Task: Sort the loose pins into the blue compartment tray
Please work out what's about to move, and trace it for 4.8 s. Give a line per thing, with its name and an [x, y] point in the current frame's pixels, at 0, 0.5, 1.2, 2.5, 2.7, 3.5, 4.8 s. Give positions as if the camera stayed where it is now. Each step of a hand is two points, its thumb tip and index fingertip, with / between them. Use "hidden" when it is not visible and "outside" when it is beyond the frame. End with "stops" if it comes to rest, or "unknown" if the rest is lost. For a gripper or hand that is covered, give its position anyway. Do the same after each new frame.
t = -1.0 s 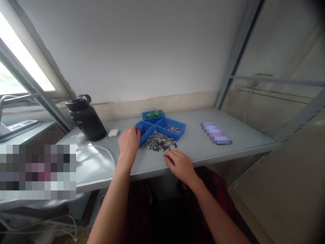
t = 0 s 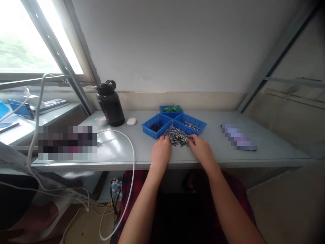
left hand: [167, 141]/[168, 142] [167, 142]/[168, 143] [169, 141]/[168, 142] [180, 143]/[181, 144] stops
right hand: [189, 140]/[187, 137] [186, 143]/[184, 141] [185, 146]/[182, 144] [186, 144]/[182, 146] [187, 144]/[183, 145] [187, 143]/[183, 144] [186, 143]/[184, 147]

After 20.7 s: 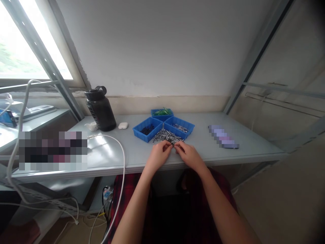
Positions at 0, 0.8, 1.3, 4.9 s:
left hand: [171, 147]/[173, 148] [171, 147]/[173, 148] [165, 138]/[165, 137] unknown

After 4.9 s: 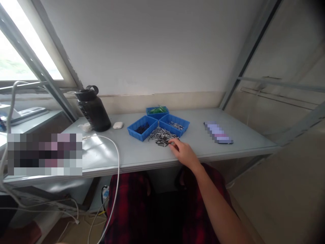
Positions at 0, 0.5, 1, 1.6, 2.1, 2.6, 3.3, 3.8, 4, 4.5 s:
right hand: [171, 146]/[168, 143] [171, 146]/[168, 144] [171, 145]/[168, 144] [167, 142]/[166, 143] [168, 144]/[167, 144] [168, 144]/[164, 142] [167, 144]/[167, 149] [168, 142]/[168, 147] [168, 142]/[170, 150] [168, 143]/[167, 147]

